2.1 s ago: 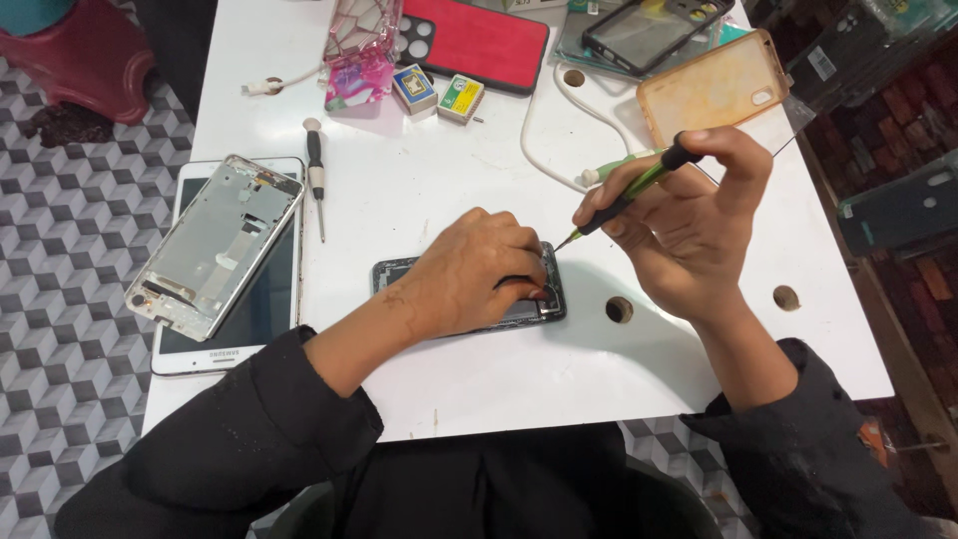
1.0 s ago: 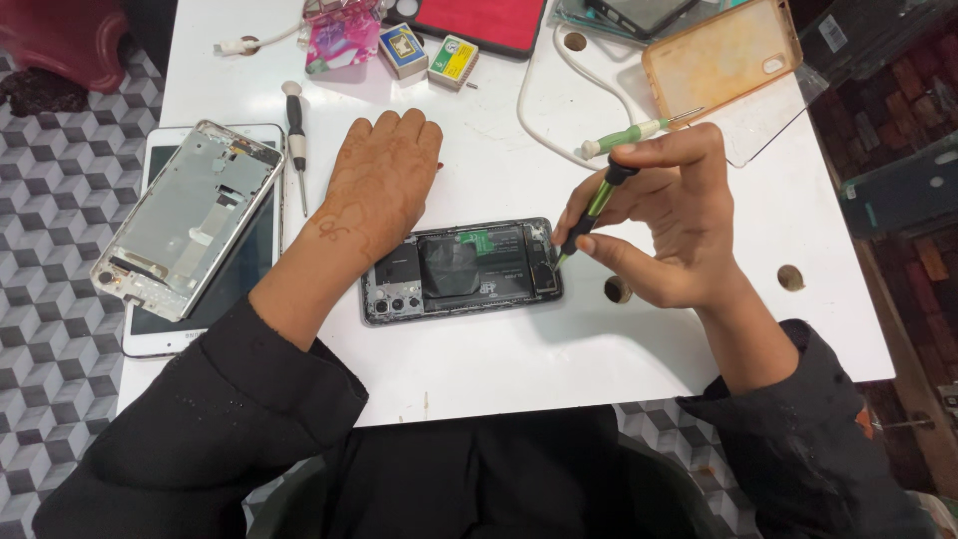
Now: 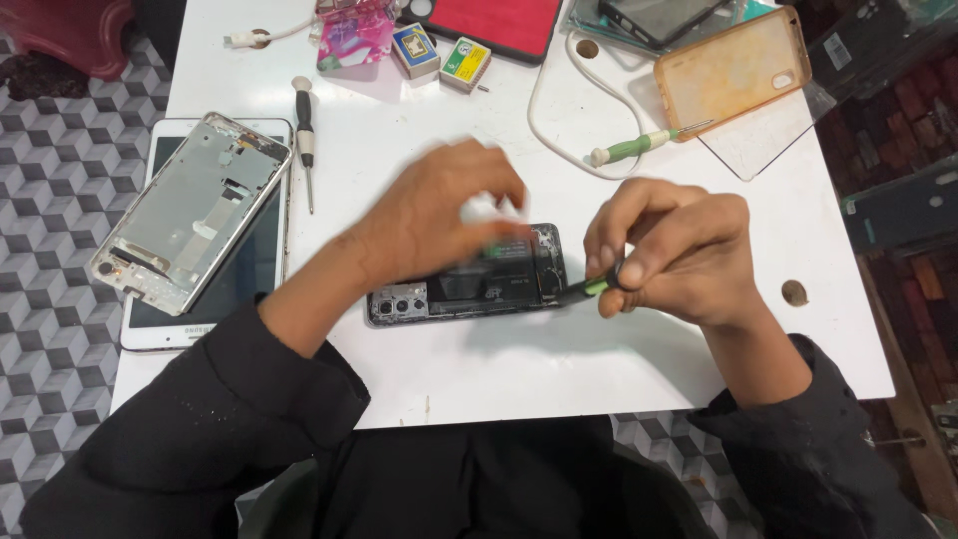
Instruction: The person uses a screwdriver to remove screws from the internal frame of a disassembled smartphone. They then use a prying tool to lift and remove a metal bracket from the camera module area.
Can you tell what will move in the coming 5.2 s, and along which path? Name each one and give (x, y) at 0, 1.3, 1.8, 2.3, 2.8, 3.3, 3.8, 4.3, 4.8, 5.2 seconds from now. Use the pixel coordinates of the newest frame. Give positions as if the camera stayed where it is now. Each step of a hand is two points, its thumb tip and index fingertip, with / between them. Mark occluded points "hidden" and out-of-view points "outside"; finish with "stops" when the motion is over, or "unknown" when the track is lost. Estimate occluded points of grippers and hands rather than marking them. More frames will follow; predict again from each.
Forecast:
black and green precision screwdriver: (590, 287) (575, 256) (571, 245) (581, 246) (579, 250) (570, 263) (567, 265) (588, 309) (610, 304) (609, 313)
left hand: (523, 236)/(510, 209) (527, 343)/(534, 299) (534, 342)/(542, 291) (532, 342)/(550, 295) (532, 342)/(553, 291) (529, 341)/(534, 301) (536, 331)/(534, 302) (532, 322)/(538, 307) (530, 333)/(541, 293) (527, 334)/(534, 303)
right hand: (607, 305)/(625, 280) (569, 280)/(606, 206) (573, 264)/(595, 196) (581, 264)/(608, 201) (576, 268)/(605, 205) (579, 304)/(608, 235) (560, 310)/(589, 236) (567, 325)/(615, 305) (588, 310)/(675, 288) (593, 308)/(667, 307)

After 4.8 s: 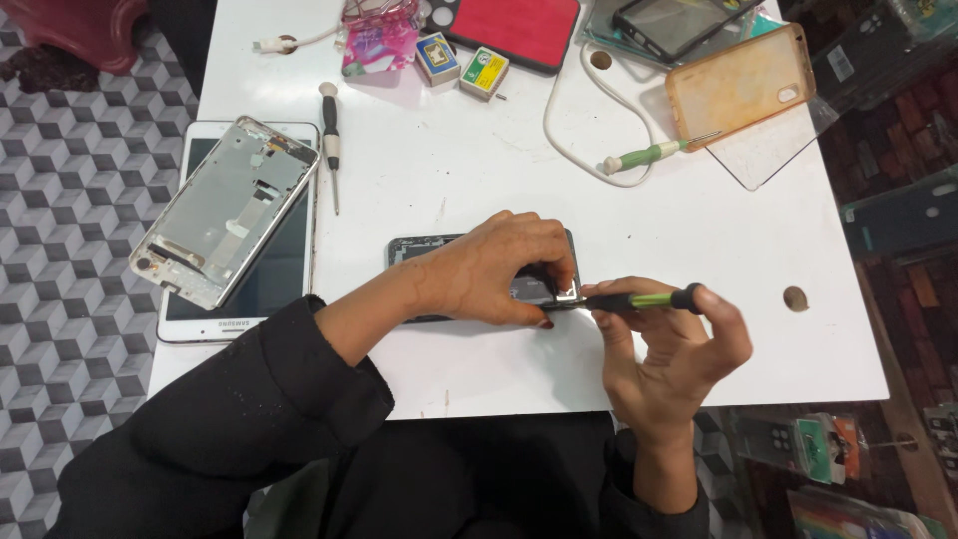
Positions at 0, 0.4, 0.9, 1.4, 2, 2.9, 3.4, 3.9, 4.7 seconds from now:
black and green precision screwdriver: (626, 301) (625, 309) (624, 307) (628, 311) (624, 310) (622, 311) (621, 307) (628, 319) (628, 321)
right hand: (603, 307)/(689, 286) (608, 305)/(682, 303) (608, 303)/(681, 301) (614, 305)/(684, 307) (614, 305)/(682, 307) (607, 307)/(679, 305) (595, 320)/(675, 321) (631, 313)/(689, 324) (628, 316)/(689, 326)

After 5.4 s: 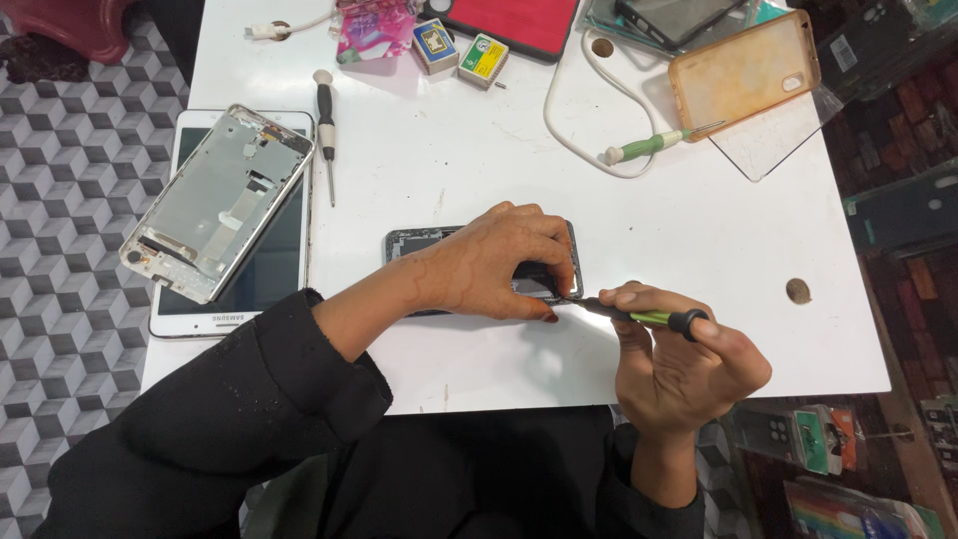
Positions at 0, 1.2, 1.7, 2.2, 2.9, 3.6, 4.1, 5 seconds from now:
black and green precision screwdriver: (629, 316) (680, 301) (673, 299) (666, 298) (654, 295) (652, 294) (656, 295) (681, 289)
opened black smartphone: (482, 266) (490, 266) (461, 233) (387, 63) (402, 93) (402, 91) (427, 80) (536, 269)
left hand: (548, 327)/(556, 300) (517, 328)/(527, 225) (449, 289)/(436, 185) (383, 124)/(360, 32) (345, 107)/(370, 70) (349, 90)/(360, 80) (449, 145)/(399, 31) (534, 325)/(541, 228)
right hand: (630, 314)/(693, 321) (660, 300)/(752, 324) (654, 296)/(744, 316) (643, 294)/(735, 313) (636, 296)/(723, 305) (635, 294)/(720, 304) (640, 291)/(728, 304) (660, 291)/(760, 303)

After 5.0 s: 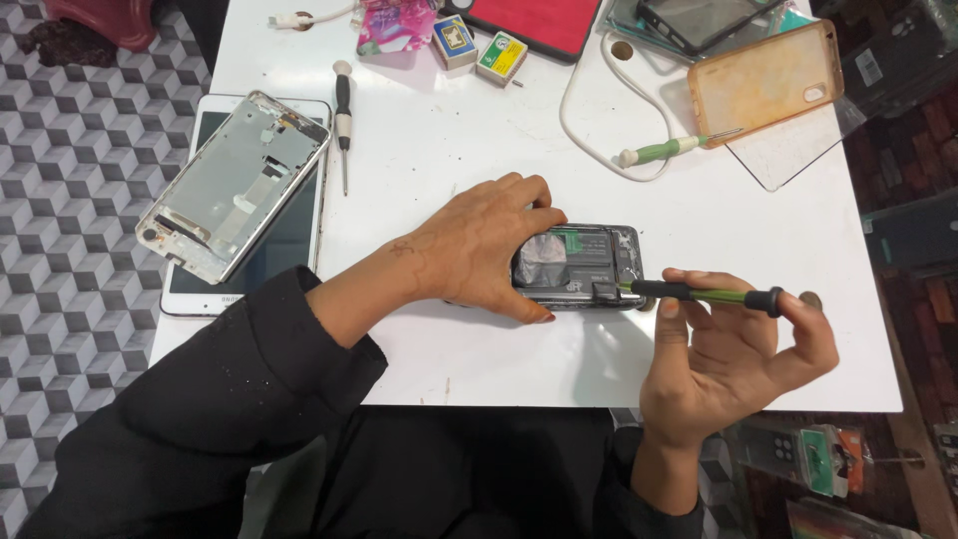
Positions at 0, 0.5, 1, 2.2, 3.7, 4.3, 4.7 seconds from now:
black and green precision screwdriver: (693, 293) (672, 298) (668, 304) (772, 322) (715, 293) (664, 293) (660, 305)
opened black smartphone: (548, 266) (548, 271) (551, 271) (565, 270) (486, 288) stops
left hand: (542, 322)/(555, 226) (491, 187)/(488, 176) (460, 244)/(448, 223) (583, 331)/(593, 236) (412, 125)/(397, 120) (326, 79)/(347, 53) (376, 95)/(364, 93)
right hand: (671, 295)/(774, 311) (651, 298)/(742, 309) (655, 300)/(741, 320) (749, 321)/(869, 343) (692, 292)/(789, 302) (652, 300)/(735, 296) (572, 343)/(691, 248)

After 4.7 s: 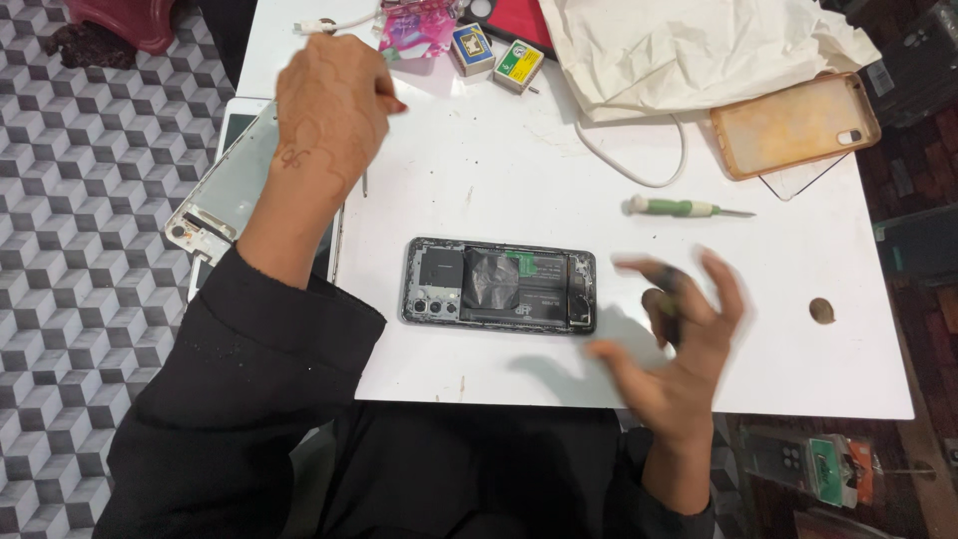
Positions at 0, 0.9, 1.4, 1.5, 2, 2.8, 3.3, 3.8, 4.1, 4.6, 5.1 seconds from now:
black and green precision screwdriver: (672, 304) (660, 293) (654, 293) (651, 290) (643, 287) (606, 292) (732, 271) (683, 243) (660, 228) (592, 173) (495, 169)
opened black smartphone: (500, 286) (576, 245) (571, 249) (557, 266) (539, 274) (506, 301) (499, 310) stops
black and white screwdriver: (365, 177) (365, 177) (365, 177) (365, 177) (365, 177) (365, 177) (338, 100) (307, 13) (337, 63) (351, 90) (376, 108)
left hand: (396, 98)/(385, 95) (374, 66)/(373, 62) (491, 150)/(508, 112) (494, 168)/(500, 132) (450, 187)/(434, 173) (392, 103)/(405, 94) (366, 99)/(368, 86) (301, 10)/(284, 11) (350, 63)/(310, 14) (357, 107)/(348, 65) (369, 124)/(378, 86)
right hand: (585, 340)/(703, 249) (617, 298)/(675, 272) (612, 294)/(664, 272) (594, 303)/(660, 279) (559, 318)/(643, 266) (531, 358)/(602, 267) (697, 255)/(714, 244) (666, 234)/(660, 229) (635, 227)/(635, 215) (572, 165)/(563, 156) (480, 169)/(469, 151)

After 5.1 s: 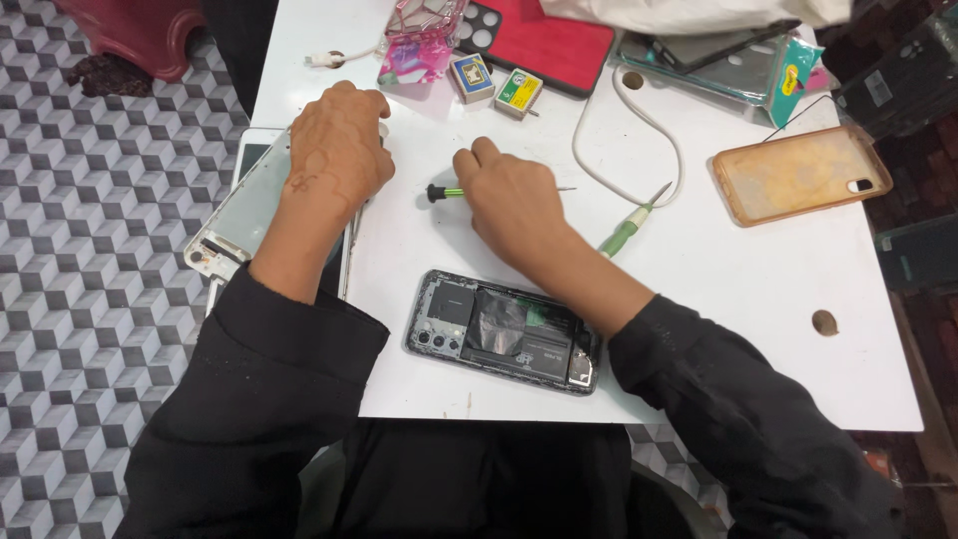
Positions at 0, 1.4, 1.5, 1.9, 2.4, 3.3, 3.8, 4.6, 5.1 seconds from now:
black and green precision screwdriver: (497, 190) (692, 61) (673, 81) (569, 105) (502, 184) (704, 78) (475, 214) (499, 189) (556, 142)
opened black smartphone: (504, 332) (504, 332) (504, 332) (504, 332) (504, 332) (504, 332) (501, 331) (518, 270) (515, 272)
green and white screwdriver: (626, 229) (626, 229) (626, 229) (626, 229) (626, 229) (656, 146) (645, 163) stops
black and white screwdriver: (380, 138) (374, 196) stops
left hand: (374, 151)/(382, 114) (420, 136)/(422, 119) (440, 163)/(448, 151) (414, 123)/(416, 115) (416, 182)/(408, 154) (372, 84)/(373, 68) (303, 7)/(285, 31) (396, 71)/(381, 74) (459, 189)/(458, 179)
right hand: (483, 190)/(472, 174) (717, 4)/(670, 59) outside/(659, 69) (554, 118)/(527, 75) (486, 293)/(501, 220) (654, 160)/(681, 117) (483, 369)/(448, 249) (498, 310)/(464, 219) (470, 196)/(488, 170)

